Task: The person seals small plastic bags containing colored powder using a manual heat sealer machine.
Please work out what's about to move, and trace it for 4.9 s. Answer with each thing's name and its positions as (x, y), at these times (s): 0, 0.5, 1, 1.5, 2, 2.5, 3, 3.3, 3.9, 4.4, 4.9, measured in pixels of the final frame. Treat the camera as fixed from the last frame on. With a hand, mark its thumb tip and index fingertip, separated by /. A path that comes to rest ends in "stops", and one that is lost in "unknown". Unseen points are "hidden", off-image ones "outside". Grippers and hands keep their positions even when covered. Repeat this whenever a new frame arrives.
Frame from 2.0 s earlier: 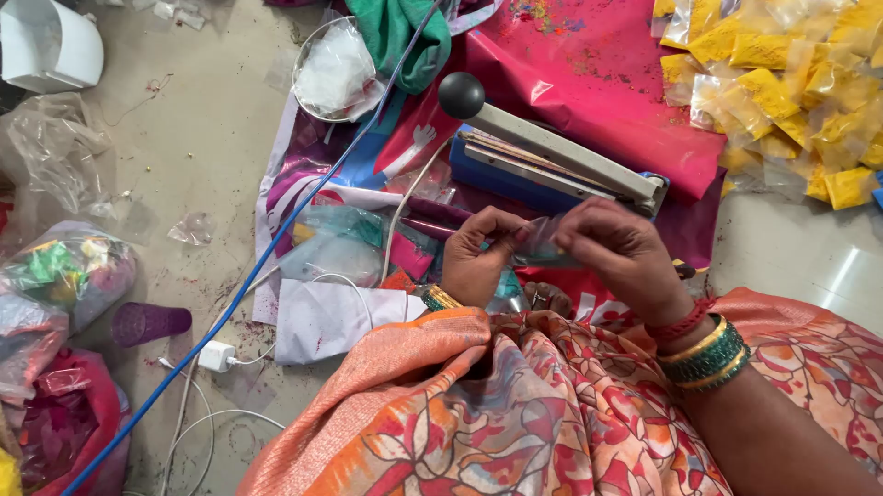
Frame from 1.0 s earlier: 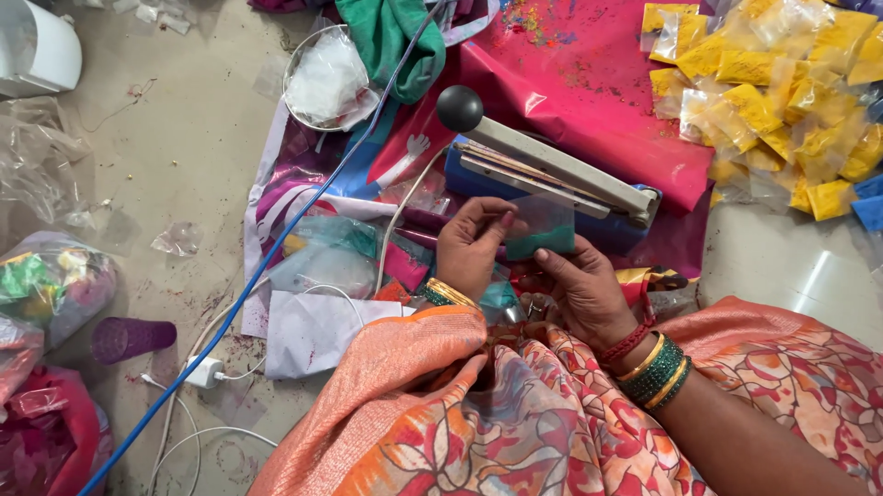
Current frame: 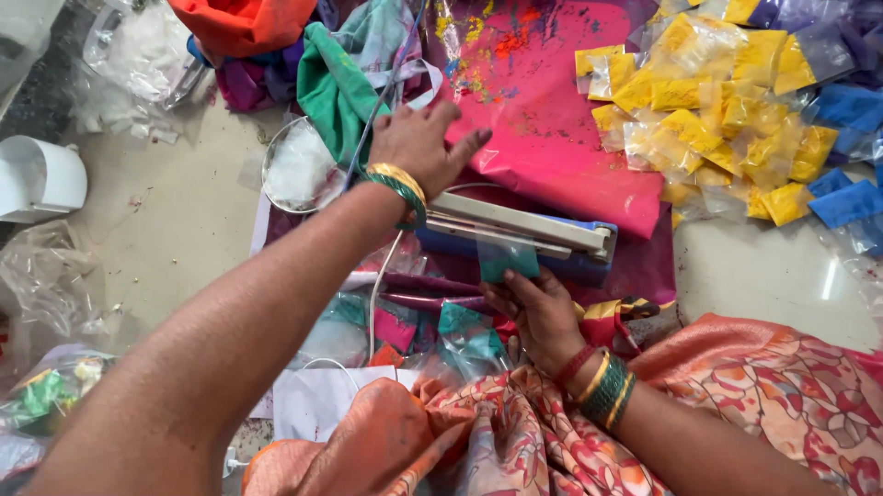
small clear packet of teal powder: (508, 256) (486, 266) (504, 261) stops
left hand: (489, 134)/(456, 115) (474, 164)/(444, 145) (470, 170)/(436, 154) (466, 170)/(431, 158) (467, 176)/(432, 154) (468, 177)/(439, 150) (475, 180)/(450, 143) (457, 171)/(435, 142) (463, 287)/(423, 265) (453, 143)/(419, 103) (441, 173)/(400, 127)
right hand: (511, 275)/(505, 266) (496, 286)/(492, 276) (510, 272)/(509, 261) (509, 271)/(513, 263) (511, 266)/(513, 262) (520, 320)/(508, 299) (528, 310)/(516, 295) (520, 289)/(510, 281) (521, 258)/(510, 267) (508, 291)/(497, 282) (516, 281)/(504, 281)

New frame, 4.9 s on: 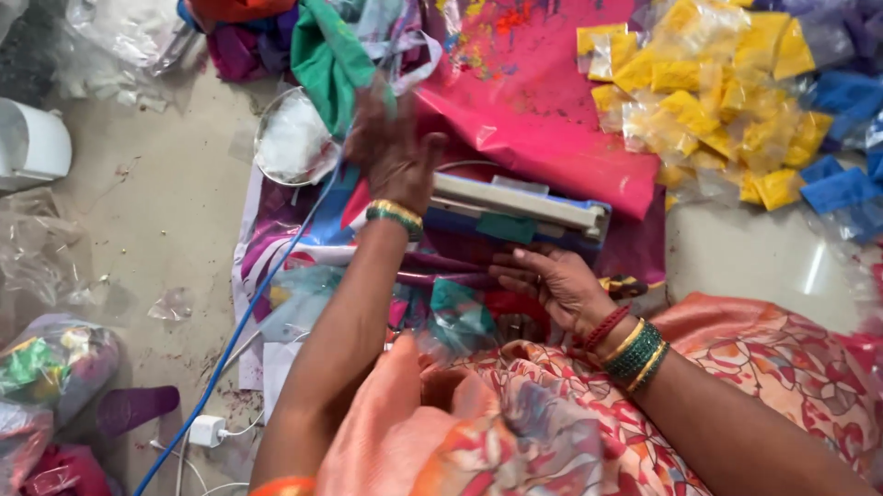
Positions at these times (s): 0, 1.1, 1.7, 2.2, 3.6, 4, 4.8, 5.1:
small clear packet of teal powder: (506, 226) (503, 239) (486, 278) (480, 275) (478, 290) (480, 292) (458, 288) (473, 263)
left hand: (445, 137)/(403, 86) (483, 244)/(476, 237) (476, 278)/(477, 279) (466, 278)/(465, 275) (458, 277)/(471, 276) (478, 286)/(478, 288) (462, 257)/(457, 235) (408, 175)/(394, 149)
right hand: (521, 252)/(508, 252) (515, 248)/(503, 247) (511, 266)/(507, 268) (504, 283)/(500, 279) (513, 284)/(508, 238) (500, 310)/(482, 289) (484, 305)/(473, 297) (492, 288)/(484, 286)

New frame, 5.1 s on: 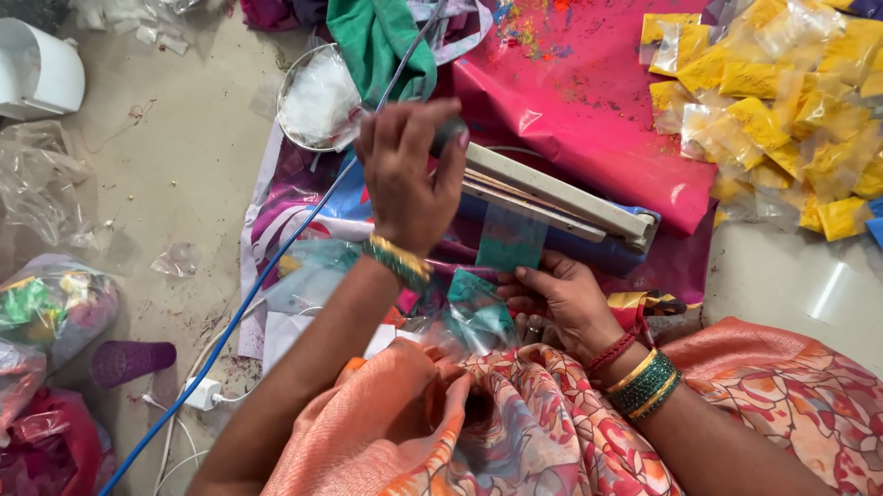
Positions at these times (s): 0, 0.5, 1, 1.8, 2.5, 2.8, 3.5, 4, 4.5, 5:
small clear packet of teal powder: (512, 237) (525, 217) (541, 206) (534, 202) (534, 202) (534, 202) (555, 201) (556, 200) (546, 213) (531, 246)
blue heat sealer with black-knobbed lever: (548, 193) (543, 189) (553, 189) (553, 193) (541, 193) (554, 170) stops
left hand: (461, 137)/(452, 106) (513, 89)/(478, 58) (510, 96)/(475, 79) (507, 109)/(472, 90) (508, 119)/(475, 86) (482, 82)/(435, 23) (531, 205)/(523, 201) (530, 196)/(526, 192) (517, 225)/(514, 216) (513, 244)/(512, 243)
right hand: (521, 269)/(513, 265) (542, 243)/(532, 241) (555, 228)/(544, 224) (545, 265)/(532, 249) (538, 279)/(525, 271) (521, 264)/(512, 249) (564, 220)/(542, 225) (570, 213)/(546, 214) (554, 228)/(539, 228) (544, 243)/(537, 244)

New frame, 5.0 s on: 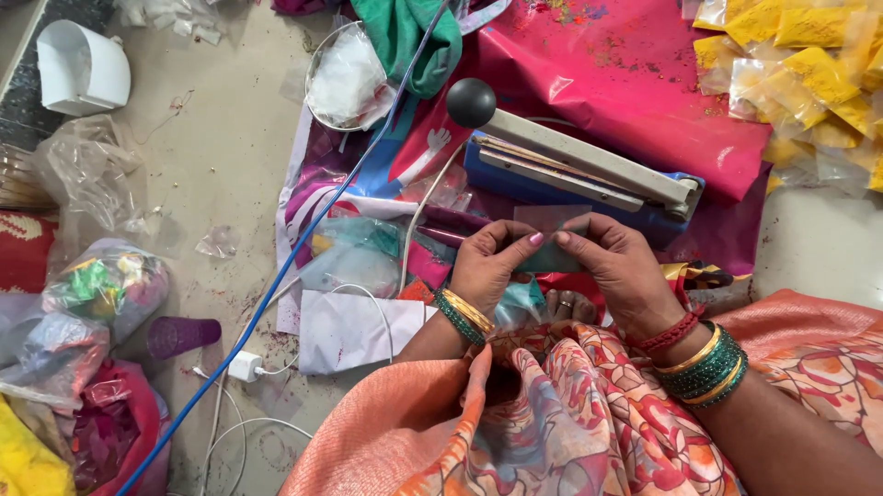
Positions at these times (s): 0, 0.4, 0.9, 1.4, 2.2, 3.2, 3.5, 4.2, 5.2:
small clear packet of teal powder: (550, 240) (536, 236) (545, 247) (557, 247) (561, 249) (554, 247) (551, 250) hidden (797, 289)
left hand: (535, 238)/(535, 236) (519, 232)/(519, 232) (514, 240)/(517, 238) (535, 258)/(535, 255) (532, 261)/(536, 259) (524, 250)/(526, 248) (525, 249)/(527, 247) (499, 235)/(499, 226) (469, 255)/(466, 256)
right hand: (566, 236)/(560, 236) (593, 222)/(585, 226) (565, 250)/(562, 244) (584, 234)/(586, 204) (590, 234)/(597, 202) (587, 241)/(596, 206) (583, 244)/(586, 204) unknown

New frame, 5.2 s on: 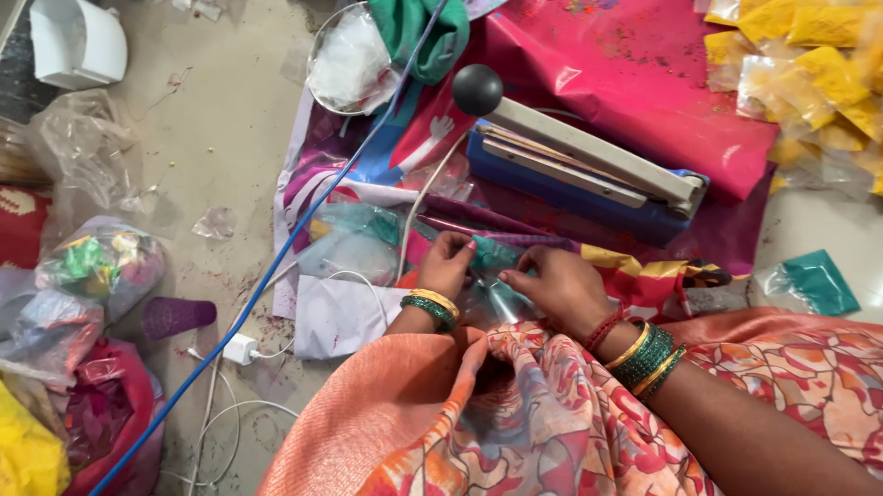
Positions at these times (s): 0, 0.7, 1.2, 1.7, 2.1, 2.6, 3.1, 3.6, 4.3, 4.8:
small clear packet of teal powder: (493, 259) (499, 220) (512, 239) (510, 225) (509, 218) (508, 221) (508, 229) (517, 238) (533, 240) (540, 228)
left hand: (473, 243)/(470, 244) (482, 233)/(484, 217) (527, 256)/(530, 226) (499, 213)/(511, 217) (492, 206)/(502, 207) (479, 203)/(502, 209) (518, 222)/(495, 193) (518, 218)/(509, 219) (539, 233)/(512, 191) (526, 221)/(525, 214)
right hand: (502, 278)/(524, 271) (526, 243)/(523, 222) (556, 247)/(542, 232) (549, 241)/(539, 209) (549, 228)/(543, 225) (545, 240)/(542, 235) (547, 241)/(542, 236) (544, 242)/(541, 239) (558, 230)/(562, 224) (567, 223)/(570, 212)

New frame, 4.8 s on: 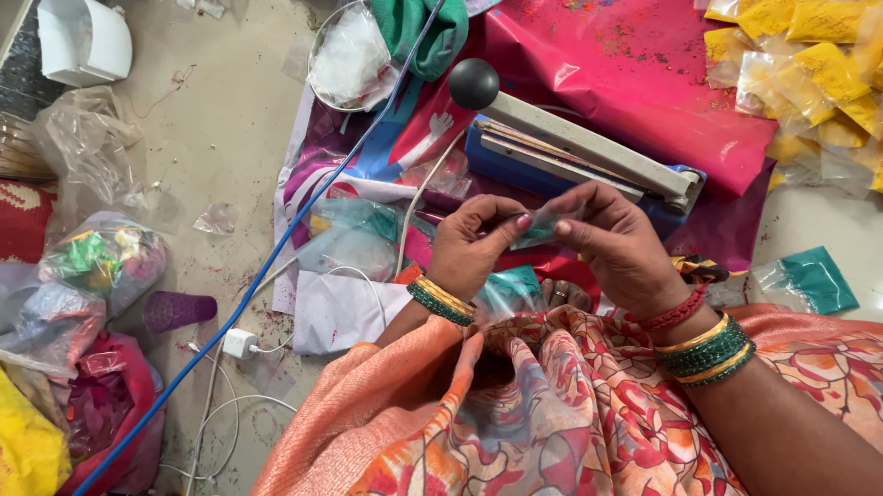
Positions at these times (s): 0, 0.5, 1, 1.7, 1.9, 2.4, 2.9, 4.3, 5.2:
small clear packet of teal powder: (539, 229) (543, 234) (538, 230) (545, 220) (556, 219) (562, 234) (573, 225) (559, 222) (555, 217)
left hand: (525, 222)/(525, 215) (528, 225)/(522, 222) (526, 208)/(515, 210) (521, 216)/(524, 213) (531, 227)/(535, 218) (551, 235)/(557, 225) (550, 228)/(549, 226) (533, 219)/(541, 223) (500, 98)/(490, 76)
right hand: (567, 224)/(569, 213) (565, 231)/(565, 225) (578, 211)/(579, 208) (575, 219)/(577, 216) (581, 223)/(583, 219) (588, 244)/(590, 239) (615, 216)/(619, 215) (582, 235)/(578, 216) (561, 240)/(552, 234)

